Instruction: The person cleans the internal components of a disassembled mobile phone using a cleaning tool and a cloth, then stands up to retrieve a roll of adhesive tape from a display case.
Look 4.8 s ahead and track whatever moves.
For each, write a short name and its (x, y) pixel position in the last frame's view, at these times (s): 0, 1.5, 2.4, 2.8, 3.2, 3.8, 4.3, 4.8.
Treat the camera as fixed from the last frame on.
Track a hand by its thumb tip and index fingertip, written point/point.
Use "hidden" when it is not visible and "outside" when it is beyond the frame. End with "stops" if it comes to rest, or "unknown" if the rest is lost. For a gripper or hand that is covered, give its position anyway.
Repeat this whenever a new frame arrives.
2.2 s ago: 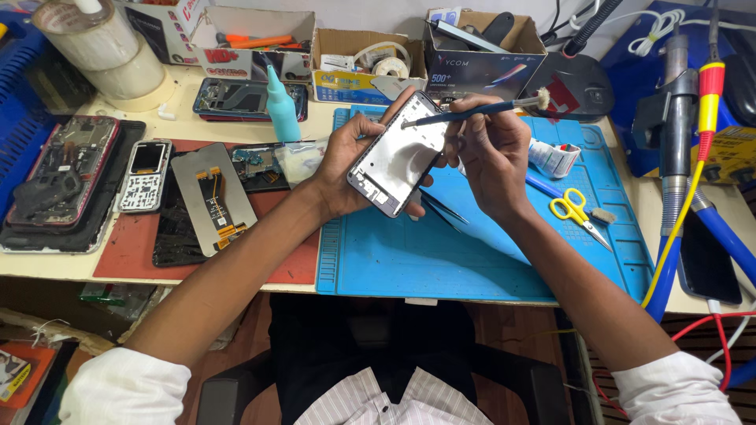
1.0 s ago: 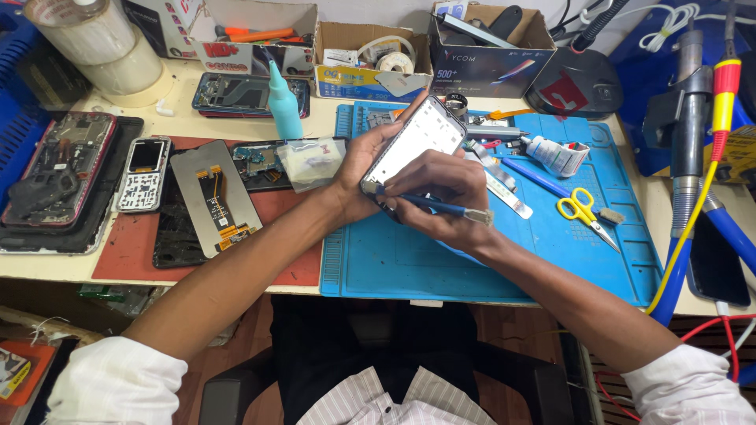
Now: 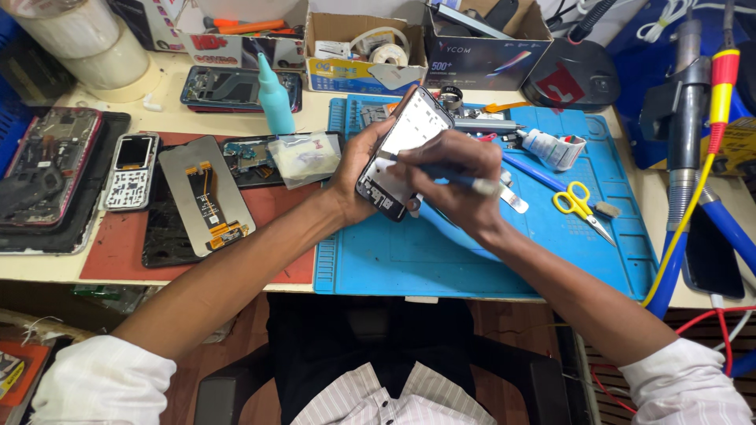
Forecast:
blue-handled scraper tool with brush end: (439, 172) (430, 194) (455, 164) (440, 183) (450, 170) (430, 199) (421, 207) (464, 155)
right hand: (403, 172)/(406, 159) (392, 197)/(396, 185) (420, 156)/(420, 149) (408, 171)/(406, 162) (416, 165)/(415, 155) (395, 197)/(396, 188) (390, 207)/(390, 196) (430, 144)/(431, 139)

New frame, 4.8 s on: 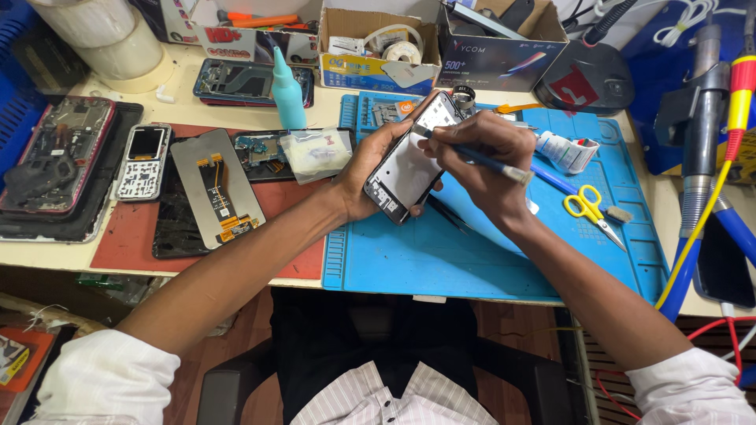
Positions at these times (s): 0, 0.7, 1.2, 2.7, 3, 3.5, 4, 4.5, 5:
blue-handled scraper tool with brush end: (471, 153) (485, 139) (497, 136) (481, 156) (488, 146) (457, 174) (498, 133) (489, 144) (460, 171)
right hand: (437, 142)/(438, 137) (452, 125)/(457, 121) (460, 118)/(470, 122) (447, 144)/(453, 146) (449, 133)/(457, 136) (424, 169)/(428, 161) (463, 114)/(471, 111) (453, 128)/(462, 131) (429, 155)/(429, 150)

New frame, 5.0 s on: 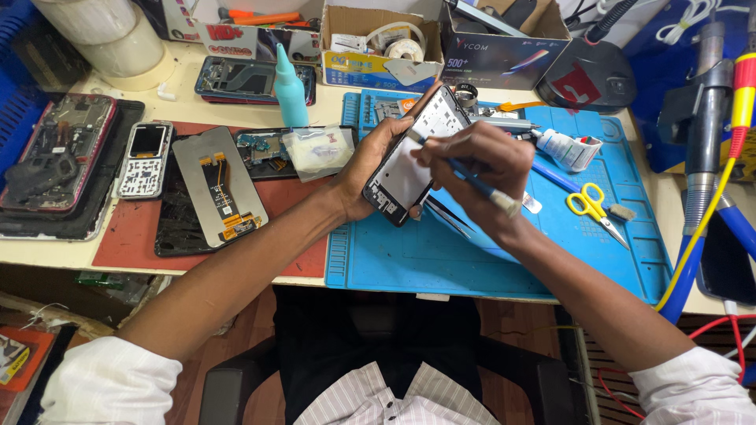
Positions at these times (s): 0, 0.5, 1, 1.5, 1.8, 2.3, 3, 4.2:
disassembled smartphone frame with silver plate: (417, 155) (419, 154) (416, 147) (419, 159) (413, 174) (415, 192) (422, 200) (421, 202)
blue-handled scraper tool with brush end: (463, 172) (466, 173) (435, 217) (498, 139) (472, 160) (480, 149) (468, 166) (496, 160)
left hand: (402, 119)/(437, 147) (405, 118)/(434, 143) (394, 123)/(437, 132) (410, 124)/(445, 107) (402, 125)/(445, 114) (405, 113)/(452, 143) (387, 121)/(448, 126) (375, 118)/(399, 105)
right hand: (432, 156)/(431, 151) (425, 159)/(427, 157) (398, 213)/(397, 203) (467, 124)/(468, 122) (439, 152)/(442, 146) (439, 137)/(448, 133) (429, 156)/(433, 142) (453, 142)/(462, 138)

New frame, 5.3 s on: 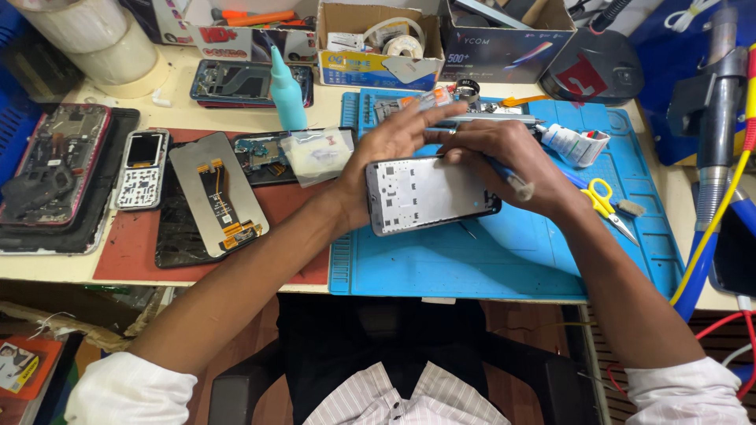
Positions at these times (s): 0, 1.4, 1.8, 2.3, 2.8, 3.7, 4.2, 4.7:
disassembled smartphone frame with silver plate: (432, 192) (421, 168) (421, 166) (422, 163) (420, 161) (417, 158) (417, 162) (418, 164)
blue-handled scraper tool with brush end: (496, 165) (437, 203) (436, 204) (442, 197) (442, 208) (439, 208) (448, 188) (449, 192)
left hand: (411, 100)/(466, 110) (410, 110)/(446, 94) (409, 112)/(446, 95) (406, 111)/(442, 92) (402, 110)/(433, 90) (397, 109)/(426, 87) (399, 112)/(427, 93) (400, 118)/(429, 100)
right hand: (457, 158)/(437, 138) (396, 208)/(399, 191) (398, 206)/(399, 193) (404, 195)/(403, 182) (399, 207)/(404, 197) (405, 209)/(410, 199) (409, 191)/(415, 178) (407, 194)/(415, 183)

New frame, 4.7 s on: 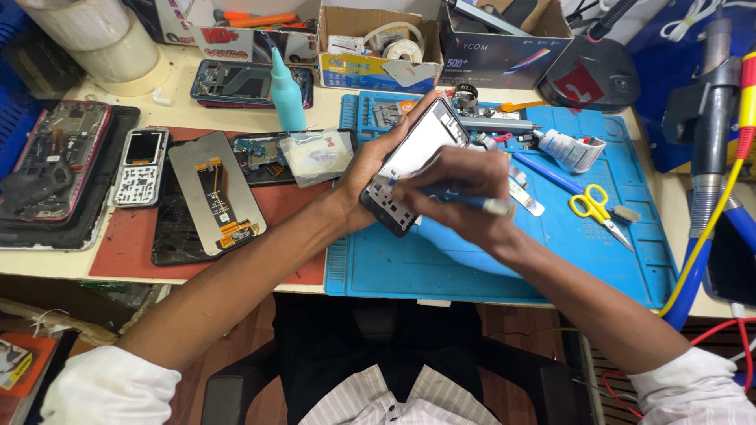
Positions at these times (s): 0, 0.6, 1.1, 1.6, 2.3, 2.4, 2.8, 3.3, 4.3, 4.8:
disassembled smartphone frame with silver plate: (415, 166) (412, 167) (414, 168) (417, 171) (414, 167) (416, 167) (413, 164) (412, 164) (402, 187) (416, 206)
blue-handled scraper tool with brush end: (445, 195) (475, 157) (491, 145) (502, 129) (478, 168) (451, 202) (450, 193) (437, 215) (446, 204) (464, 171)
left hand: (397, 120)/(426, 103) (401, 117)/(431, 95) (407, 118)/(439, 94) (409, 122)/(437, 97) (407, 118)/(441, 92) (406, 117)/(434, 90) (403, 120)/(426, 91) (405, 124)/(428, 95) (389, 105)/(443, 112) (392, 121)/(462, 109)
right hand: (403, 196)/(411, 185) (436, 144)/(443, 139) (450, 133)/(458, 131) (464, 116)/(467, 110) (439, 157)/(441, 152) (413, 197)/(417, 184) (410, 186)/(413, 173) (395, 217)/(401, 204) (409, 204)/(410, 193) (422, 164)/(428, 147)

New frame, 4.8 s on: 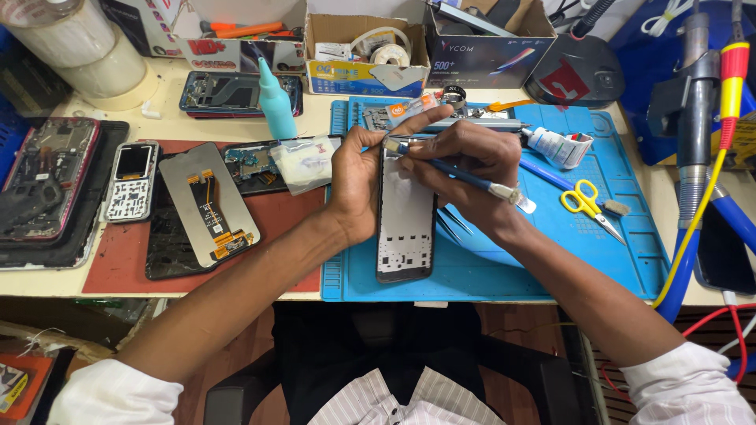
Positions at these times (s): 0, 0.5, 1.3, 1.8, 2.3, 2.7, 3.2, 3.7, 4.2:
disassembled smartphone frame with silver plate: (406, 208) (412, 208) (411, 205) (404, 207) (401, 203) (400, 201) (388, 147) (417, 169) (426, 183)
blue-handled scraper tool with brush end: (452, 171) (449, 180) (472, 156) (478, 142) (491, 136) (474, 140) hidden hidden hidden
left hand: (379, 124)/(448, 110) (370, 135)/(399, 131) (362, 137)/(382, 133) (360, 127)/(423, 135) (356, 111)/(425, 121) (349, 107)/(422, 119) (320, 94)/(364, 62) (279, 71)/(320, 60) (291, 73)/(333, 72)
right hand: (410, 166)/(416, 149) (401, 171)/(408, 159) (427, 146)/(430, 139) (434, 135)/(442, 133) (453, 135)/(460, 127) (450, 158)/(446, 138) (451, 127)/(398, 151) (441, 191)/(412, 168) (446, 202)/(418, 184)

